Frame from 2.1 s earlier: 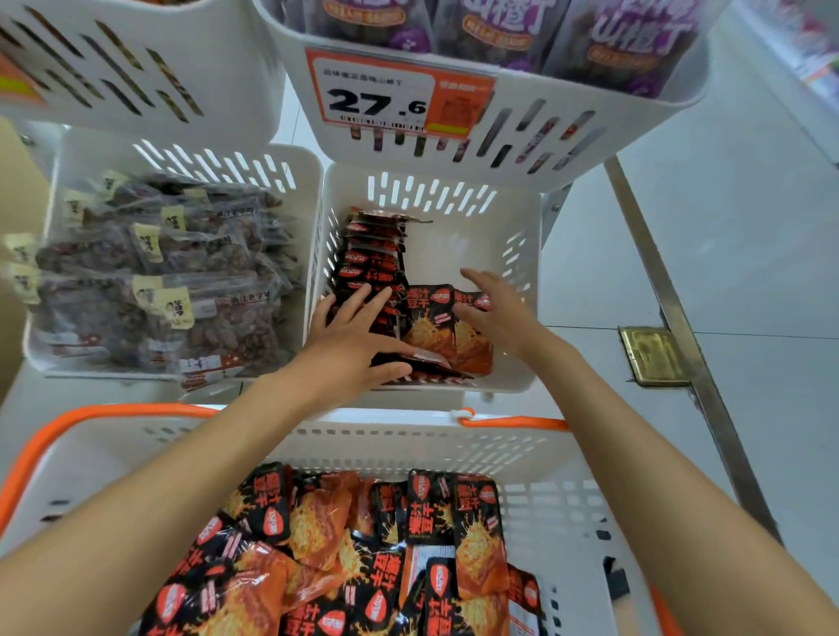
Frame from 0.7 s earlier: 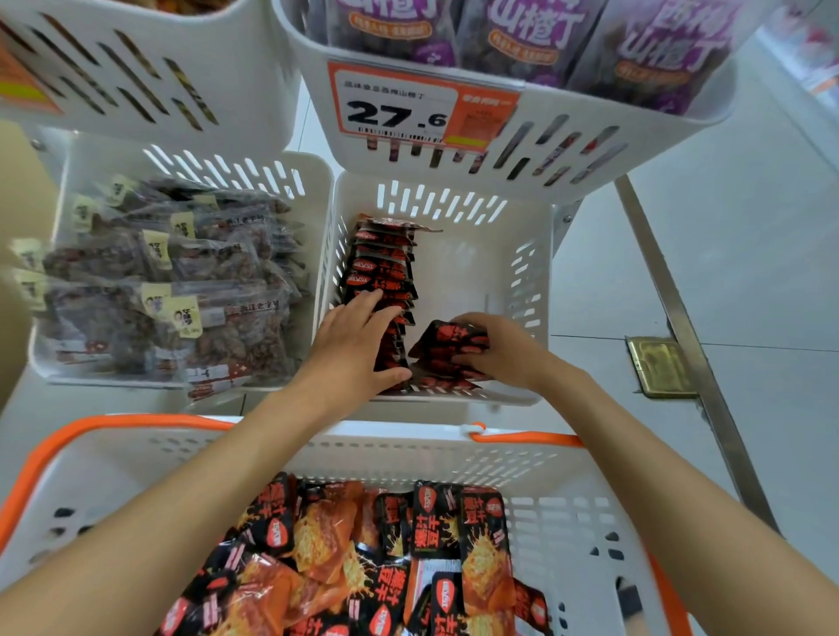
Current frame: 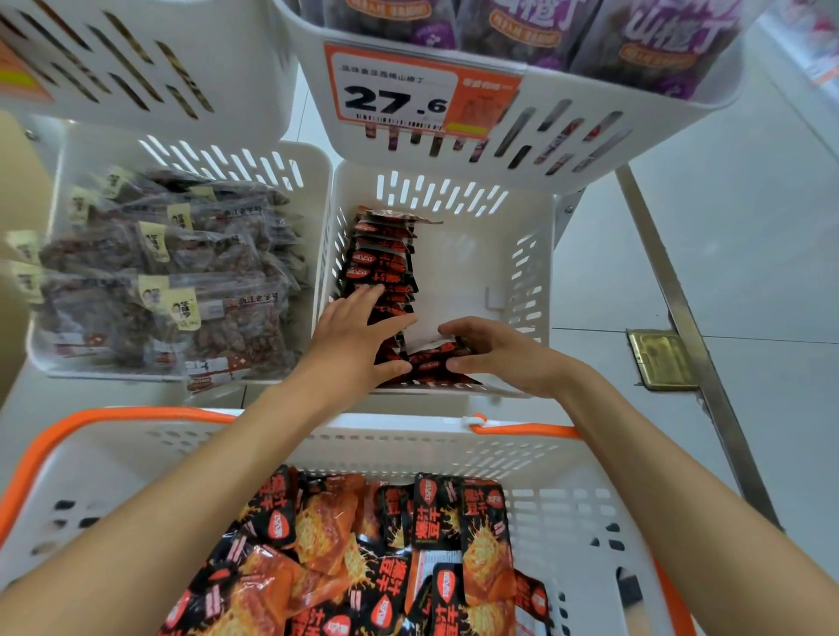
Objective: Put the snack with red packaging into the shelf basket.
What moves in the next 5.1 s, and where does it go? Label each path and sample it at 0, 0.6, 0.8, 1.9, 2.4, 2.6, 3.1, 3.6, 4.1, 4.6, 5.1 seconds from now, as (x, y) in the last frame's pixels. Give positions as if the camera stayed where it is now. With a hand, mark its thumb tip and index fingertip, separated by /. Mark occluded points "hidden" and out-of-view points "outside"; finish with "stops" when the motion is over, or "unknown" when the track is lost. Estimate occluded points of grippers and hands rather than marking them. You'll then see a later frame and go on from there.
bunch of red-black snack packets: hidden hidden hidden outside (371, 558) (432, 462) (433, 343) stops
left hand: (411, 359)/(416, 305) (405, 356)/(409, 307) (361, 403)/(365, 357) outside/(384, 606) (370, 594)/(376, 559) (415, 490)/(419, 432) (392, 378)/(377, 288) (384, 360)/(372, 286) (283, 557)/(295, 498) (288, 589)/(299, 531) (341, 593)/(312, 523)
right hand: (447, 371)/(436, 344) (443, 359)/(449, 312) (389, 484)/(387, 422) (368, 557)/(365, 551) (368, 561)/(400, 420) (458, 469)/(442, 421) (440, 357)/(442, 333) (424, 345)/(427, 308) (435, 547)/(451, 483) (407, 594)/(420, 484) (354, 565)/(339, 541)

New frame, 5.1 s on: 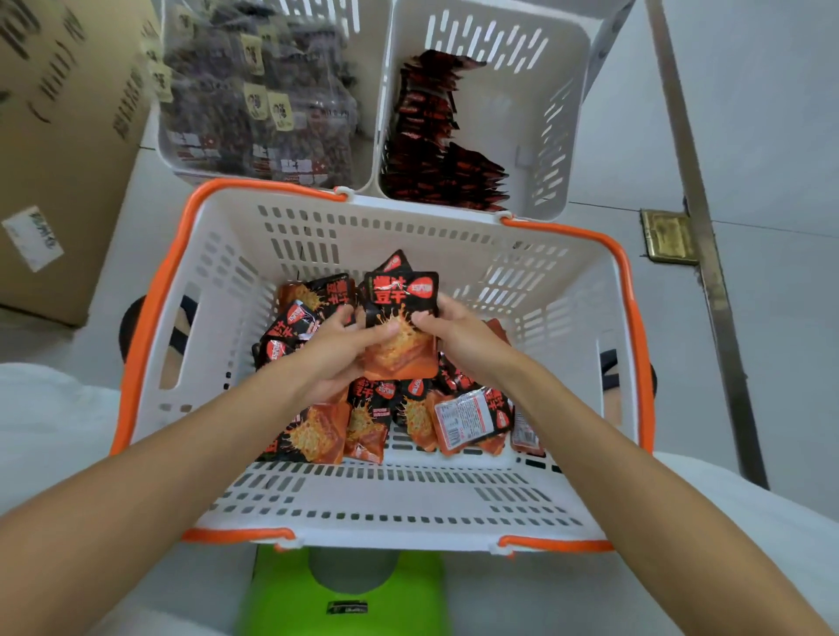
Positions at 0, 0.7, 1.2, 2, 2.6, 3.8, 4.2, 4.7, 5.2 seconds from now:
bunch of red-black snack packets: (400, 321) (323, 291) (405, 245) (470, 157) (476, 149) (476, 149) (476, 149) (476, 149) hidden
bunch of red-black snack packets: hidden hidden hidden hidden hidden (373, 311) (349, 333) (383, 294) (465, 198)
left hand: (399, 330)/(371, 307) (324, 295)/(326, 283) (414, 294)/(416, 248) (431, 197)/(428, 125) (437, 228)/(437, 171) (379, 330)/(372, 321) (355, 358)/(356, 347) (388, 323)/(394, 301) (460, 250)/(453, 190)
right hand: (408, 317)/(395, 307) (424, 311)/(434, 321) (408, 238)/(442, 142) (467, 155)/(467, 149) (460, 299)/(468, 252) (414, 320)/(408, 313) (450, 330)/(454, 314) (409, 297)/(436, 233) (487, 210)/(475, 167)

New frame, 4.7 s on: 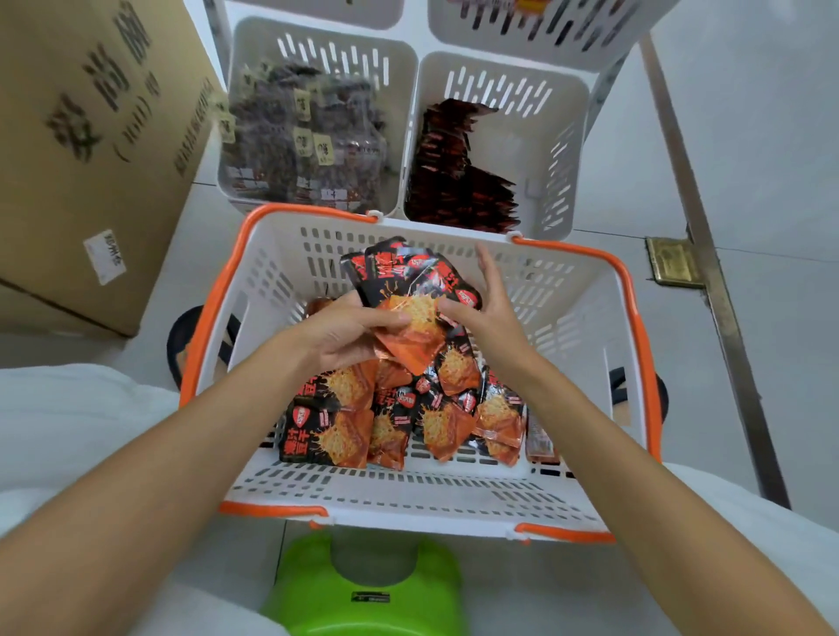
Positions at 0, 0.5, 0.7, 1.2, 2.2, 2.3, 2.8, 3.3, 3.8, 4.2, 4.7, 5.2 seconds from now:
bunch of red-black snack packets: (409, 302) (481, 219) (521, 141) (490, 161) stops
bunch of red-black snack packets: hidden hidden hidden hidden hidden hidden (382, 342) (406, 337) (350, 335) (349, 340) (347, 335) (420, 290)
left hand: (413, 327)/(417, 310) (477, 264)/(470, 213) (520, 181)/(512, 121) (450, 227)/(442, 155) (353, 316)/(346, 289) (344, 330)/(337, 301) (381, 342)/(372, 310) (408, 347)/(399, 339) (358, 341)/(357, 335) (357, 345)/(357, 339) (353, 337)/(353, 332) (436, 321)/(433, 294)
right hand: (432, 304)/(456, 250) (501, 228)/(490, 194) (531, 156)/(531, 125) (486, 174)/(490, 160) (402, 334)/(439, 307) (399, 335)/(440, 307) (394, 356)/(402, 348) (436, 349)/(436, 341) (440, 375)/(471, 337) (484, 349)/(476, 337) (452, 405)/(457, 404) (433, 288)/(446, 261)

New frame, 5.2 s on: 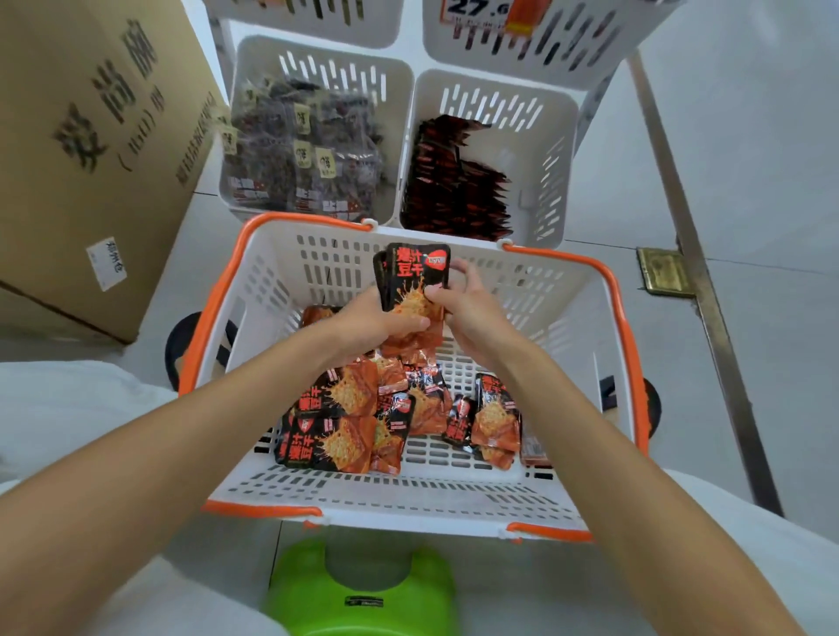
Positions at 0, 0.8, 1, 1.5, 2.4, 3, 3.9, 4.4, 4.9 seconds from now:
bunch of red-black snack packets: (414, 296) (527, 144) (478, 147) stops
bunch of red-black snack packets: hidden hidden hidden hidden (413, 367) (417, 352) (401, 340) (394, 328) (379, 336)
left hand: (430, 326)/(427, 301) (461, 203)/(431, 129) (458, 209)/(424, 132) (461, 218)/(443, 159) (418, 382)/(415, 378) (428, 372)/(419, 362) (408, 331)/(410, 344) (396, 320)/(401, 323) (382, 343)/(381, 340)
right hand: (427, 294)/(440, 268) (528, 153)/(534, 136) (475, 159)/(485, 149) (478, 199)/(482, 181) (451, 392)/(460, 332) (431, 349)/(438, 331) (421, 308)/(435, 285) (416, 337)/(430, 316) (438, 355)/(437, 338)

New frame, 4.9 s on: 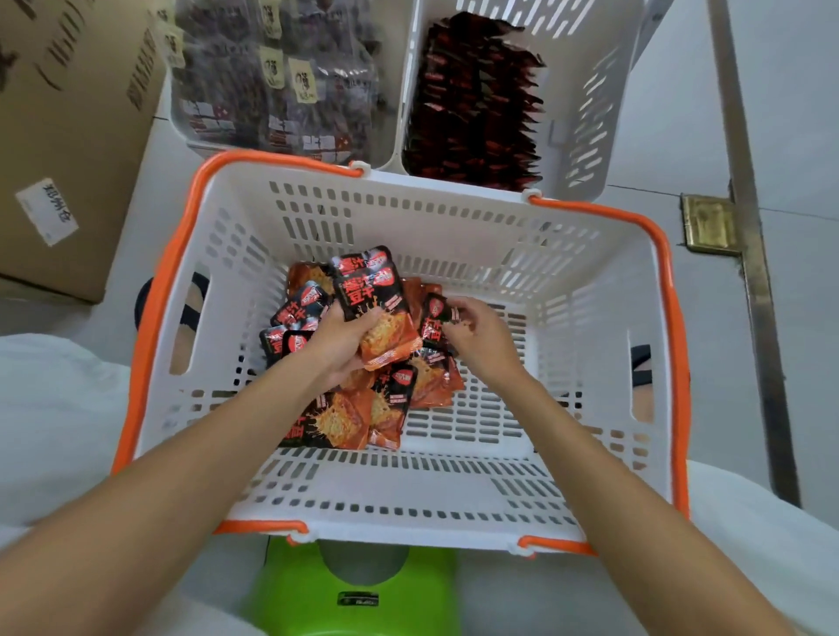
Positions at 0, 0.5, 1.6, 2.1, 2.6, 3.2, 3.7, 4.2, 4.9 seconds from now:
bunch of red-black snack packets: (376, 304) (416, 300) (534, 36) (497, 20) (519, 9) stops
bunch of red-black snack packets: hidden hidden hidden hidden hidden (406, 355) (450, 287) (447, 316) (468, 250)
red-black snack packet: hidden hidden hidden hidden hidden hidden (388, 307) (339, 231) (345, 252)
left hand: (381, 312)/(379, 306) (406, 291)/(397, 301) (495, 75)/(462, 23) (496, 81)/(454, 1) (473, 121)/(456, 63) (336, 314)/(327, 286) (413, 288)/(386, 255) (333, 266)/(334, 252) (359, 209)/(338, 216)
right hand: (445, 326)/(444, 305) (435, 297)/(434, 282) (546, 50)/(551, 28) (488, 34)/(512, 11) (500, 125)/(522, 85) (379, 342)/(413, 329) (455, 291)/(454, 268) (458, 313)/(457, 291) (474, 225)/(467, 219)

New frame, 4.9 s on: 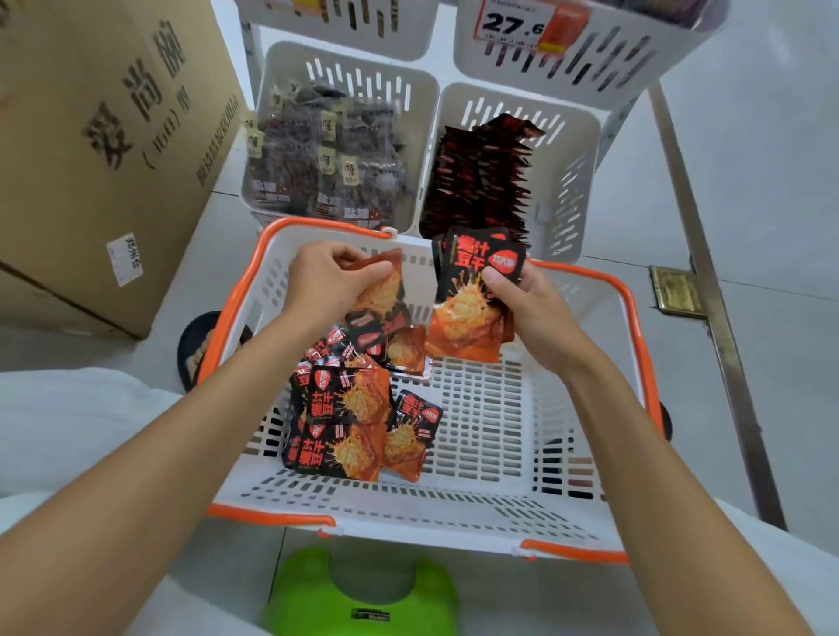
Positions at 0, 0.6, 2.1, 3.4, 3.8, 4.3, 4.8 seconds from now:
bunch of red-black snack packets: (475, 294) (492, 279) (554, 218) (528, 254) (534, 259) (536, 248) (536, 248)
red-black snack packet: (378, 294) (425, 275) (548, 217) (528, 254) (534, 259) (536, 248) (536, 248)
red-black snack packet: (409, 435) (409, 435) (409, 435) (409, 435) (409, 435) (408, 434) (355, 306)
left hand: (391, 261)/(374, 266) (424, 318)/(421, 288) (512, 250)/(512, 192) (492, 246)/(508, 207) (491, 238)/(506, 206) (360, 312)/(370, 287) (351, 336)/(353, 328)
right hand: (479, 275)/(474, 270) (497, 262)/(489, 257) (561, 230)/(559, 206) (540, 254)/(541, 242) (519, 245)/(527, 226) (409, 439)/(424, 383) (380, 326)/(387, 279)

